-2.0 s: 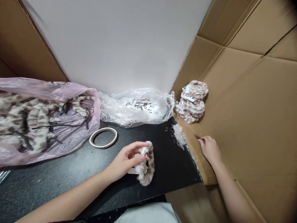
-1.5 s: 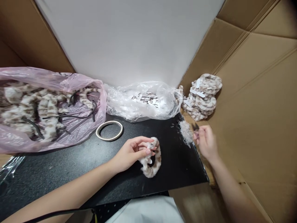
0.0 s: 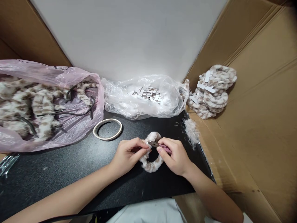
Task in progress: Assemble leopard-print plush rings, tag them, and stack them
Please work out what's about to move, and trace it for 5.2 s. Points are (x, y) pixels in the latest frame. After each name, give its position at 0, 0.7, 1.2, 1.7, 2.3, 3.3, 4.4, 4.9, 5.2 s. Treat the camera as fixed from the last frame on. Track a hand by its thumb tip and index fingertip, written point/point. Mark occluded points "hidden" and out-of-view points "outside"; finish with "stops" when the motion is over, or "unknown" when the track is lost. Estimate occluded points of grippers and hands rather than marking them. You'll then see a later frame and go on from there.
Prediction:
leopard-print plush ring with tag: (152, 152) (151, 153) (151, 153) (151, 154) (154, 153) (155, 163) (230, 69) stops
pink thread snips: (161, 147) (158, 148) (156, 147) (156, 148) (167, 139) (173, 143) (218, 127) (217, 135) (229, 146)
left hand: (149, 149)/(148, 151) (148, 150)/(148, 152) (147, 149)/(147, 152) (147, 151)/(148, 153) (150, 147)/(142, 143) (150, 148)/(149, 142) (147, 149)/(149, 149) (72, 117)/(74, 114) (83, 101)/(76, 104)
right hand: (157, 148)/(159, 152) (152, 148)/(159, 155) (152, 147)/(156, 155) (150, 148)/(158, 156) (157, 141)/(163, 142) (158, 146)/(165, 145) (212, 123)/(213, 127) (213, 132)/(212, 130) (182, 127)/(180, 124)

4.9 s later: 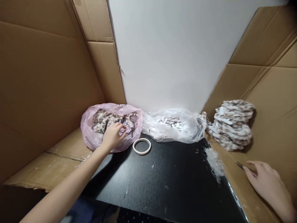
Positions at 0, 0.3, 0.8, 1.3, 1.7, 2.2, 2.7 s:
pink thread snips: (249, 170) (256, 177) stops
leopard-print plush strip: hidden (130, 121) (129, 115) (133, 129) (138, 131) (150, 147) (154, 141)
left hand: (127, 133)/(128, 131) (130, 124)/(126, 126) (125, 111)/(127, 113) (149, 135)/(147, 139) (145, 138)/(146, 139) (133, 135)/(139, 127) (133, 125)/(133, 127)
right hand: (244, 166)/(244, 165) (203, 152)/(201, 149) (180, 155)/(178, 155) (158, 150)/(162, 137) (149, 148)/(145, 142) (167, 145)/(165, 145) (178, 163)/(176, 165)

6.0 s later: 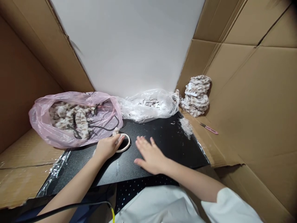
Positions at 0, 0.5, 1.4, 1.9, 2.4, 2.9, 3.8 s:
left hand: (122, 138)/(117, 141) (120, 137)/(116, 140) (118, 136)/(113, 141) (116, 137)/(112, 142) stops
right hand: (134, 160)/(135, 141) (168, 131)/(169, 122) (163, 132)/(167, 123) (123, 135)/(125, 125) (164, 133)/(168, 124) (125, 144)/(121, 134) (129, 140)/(130, 129)

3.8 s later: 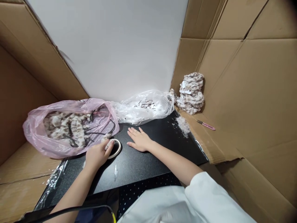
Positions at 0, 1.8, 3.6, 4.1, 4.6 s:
leopard-print plush strip: (99, 149) hidden hidden (134, 136) (133, 139)
right hand: (126, 144)/(127, 132) (176, 108)/(171, 113) (187, 140)/(191, 148) (165, 137)/(165, 139) (154, 128)/(153, 125)

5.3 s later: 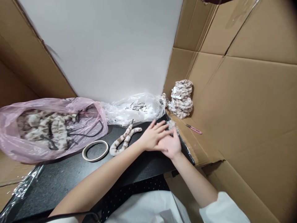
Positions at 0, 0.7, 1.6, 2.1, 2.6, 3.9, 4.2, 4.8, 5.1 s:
leopard-print plush strip: (122, 142) (126, 141) (127, 143) (127, 143) (127, 145) (123, 150) stops
left hand: (169, 147)/(174, 133) (133, 132)/(130, 137) (135, 136)/(131, 142) (135, 137)/(132, 143) (135, 137)/(132, 143) (135, 136)/(132, 142) (135, 136)/(133, 142) (136, 137)/(132, 144) (137, 137)/(132, 145)
right hand: (162, 129)/(153, 122) (142, 134)/(140, 130) (139, 130)/(141, 131) (138, 131)/(139, 132) (136, 134)/(138, 134) (136, 134)/(137, 134) (136, 134)/(137, 134) (135, 136)/(136, 137) (135, 137)/(135, 138)

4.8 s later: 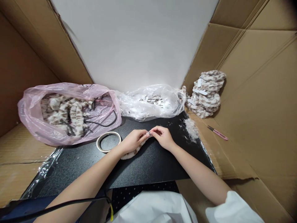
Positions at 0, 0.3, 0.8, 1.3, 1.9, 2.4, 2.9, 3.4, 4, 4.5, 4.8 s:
leopard-print plush strip: (136, 148) (136, 148) (135, 149) (136, 143) (154, 126) (171, 114) (161, 129) (158, 126) (163, 120) (149, 140) (146, 141)
left hand: (150, 135)/(145, 141) (151, 135)/(145, 141) (134, 119)/(135, 123) (150, 142)/(146, 141) (135, 134)/(131, 140) (116, 118)/(115, 127) (116, 144)/(120, 147) (145, 198)/(144, 161) (163, 148)/(168, 148) (153, 124)/(152, 132) (151, 128)/(150, 134)
right hand: (149, 132)/(149, 134) (149, 133)/(148, 134) (156, 135)/(156, 130) (154, 134)/(155, 132) (198, 113)/(198, 115) (224, 104)/(222, 111) (175, 124)/(172, 119) (172, 110)/(172, 106) (181, 98)/(177, 92) (153, 117)/(149, 118) (148, 124)/(148, 125)

